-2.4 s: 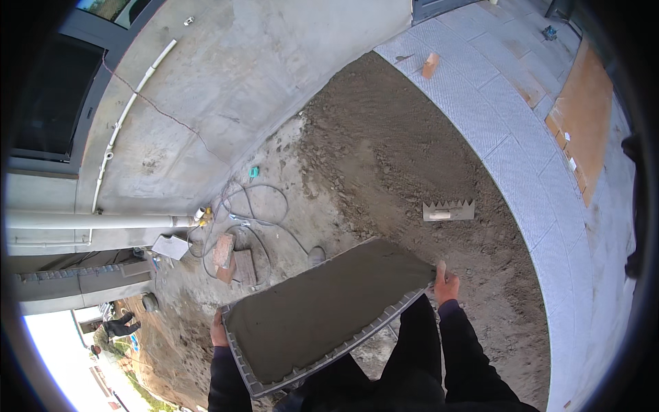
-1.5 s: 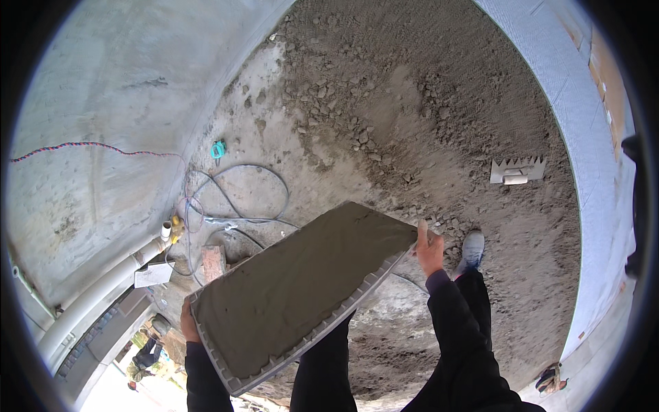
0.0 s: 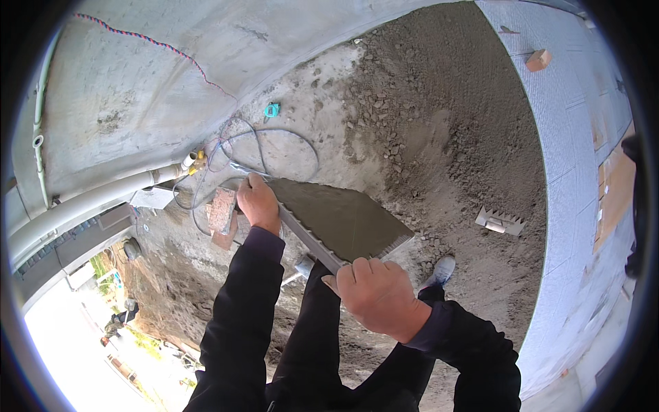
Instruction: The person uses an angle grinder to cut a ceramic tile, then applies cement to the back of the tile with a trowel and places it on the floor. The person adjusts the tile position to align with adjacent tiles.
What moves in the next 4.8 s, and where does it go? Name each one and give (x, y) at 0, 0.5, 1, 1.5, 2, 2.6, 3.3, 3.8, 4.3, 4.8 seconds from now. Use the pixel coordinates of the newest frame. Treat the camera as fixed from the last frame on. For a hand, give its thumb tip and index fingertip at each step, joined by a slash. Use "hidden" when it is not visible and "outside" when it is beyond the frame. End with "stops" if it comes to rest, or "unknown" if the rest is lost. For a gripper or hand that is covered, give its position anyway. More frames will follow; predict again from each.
gray textured rectangular tile: (332, 221) (335, 198) (370, 189) (429, 192) (423, 194) (433, 235) (518, 115) (532, 54) (528, 49) (528, 48)
left hand: (251, 173)/(261, 181) (287, 164)/(291, 166) (389, 263)/(401, 270) (372, 246)/(374, 252) (360, 259)/(369, 270) (310, 242)/(312, 254) outside/(397, 4) outside outside outside
right hand: (346, 281)/(358, 287) (380, 253)/(406, 259) (431, 242)/(457, 256) (461, 235)/(475, 251) (459, 232)/(473, 249) (520, 292)/(518, 311) (547, 260)/(538, 278) (560, 164)/(554, 175) (559, 144)/(554, 153) (559, 139)/(555, 148)

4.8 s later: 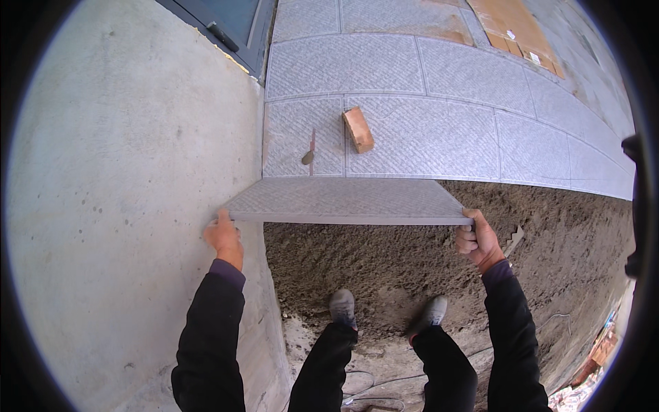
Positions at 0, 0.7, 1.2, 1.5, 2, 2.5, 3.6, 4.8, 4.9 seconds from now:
gray textured rectangular tile: (346, 200) (348, 206) (362, 217) (365, 223) (358, 228) (351, 226) (351, 216) (369, 223) (369, 223)
left hand: (223, 207)/(228, 221) (221, 211)/(226, 226) (219, 231)/(223, 245) (221, 239)/(227, 252) (234, 251)/(243, 260) (240, 252)/(251, 262) (267, 253)/(272, 266) (329, 244)/(325, 223) (326, 244)/(323, 223)
right hand: (467, 209)/(473, 229) (465, 218)/(469, 239) (459, 237)/(460, 254) (455, 247)/(456, 265) (449, 253)/(449, 269) (441, 258)/(444, 269) (459, 243)/(478, 245) (448, 301)/(449, 303) (447, 318)/(447, 321)

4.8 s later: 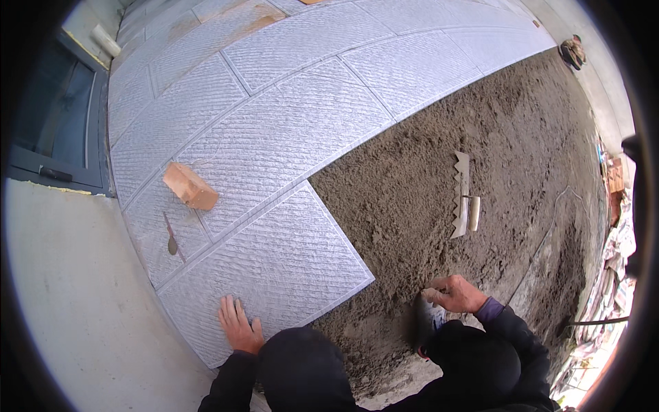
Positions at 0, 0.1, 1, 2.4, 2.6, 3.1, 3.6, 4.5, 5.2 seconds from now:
rubber mallet with wooden handle: hidden hidden (500, 364) hidden hidden (606, 228) (567, 100) (443, 134) (436, 144)
left hand: (255, 318)/(236, 300) (253, 319)/(235, 301) (228, 301)/(213, 283) (495, 314)/(494, 302) (498, 301)/(502, 295) (467, 235)/(467, 240) (356, 308)/(370, 288) (359, 313)/(368, 287) (292, 316)/(259, 295)
right hand: (426, 297)/(430, 297) (438, 316)/(442, 316) outside (467, 339)/(472, 333) (468, 348)/(471, 345) (597, 246)/(590, 255) (565, 121)/(552, 153) (446, 146)/(452, 171) (415, 108)/(428, 128)

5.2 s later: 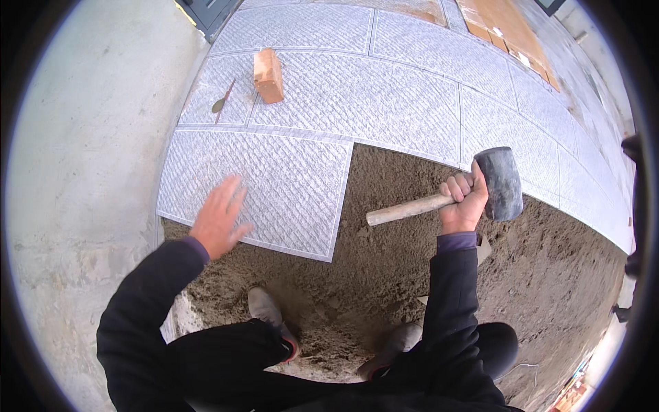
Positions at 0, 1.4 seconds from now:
rubber mallet with wooden handle: (468, 194) (435, 201)
left hand: (249, 225)/(243, 186) (300, 259)/(311, 227)
right hand: (478, 162)/(475, 186) (445, 179)/(438, 201)

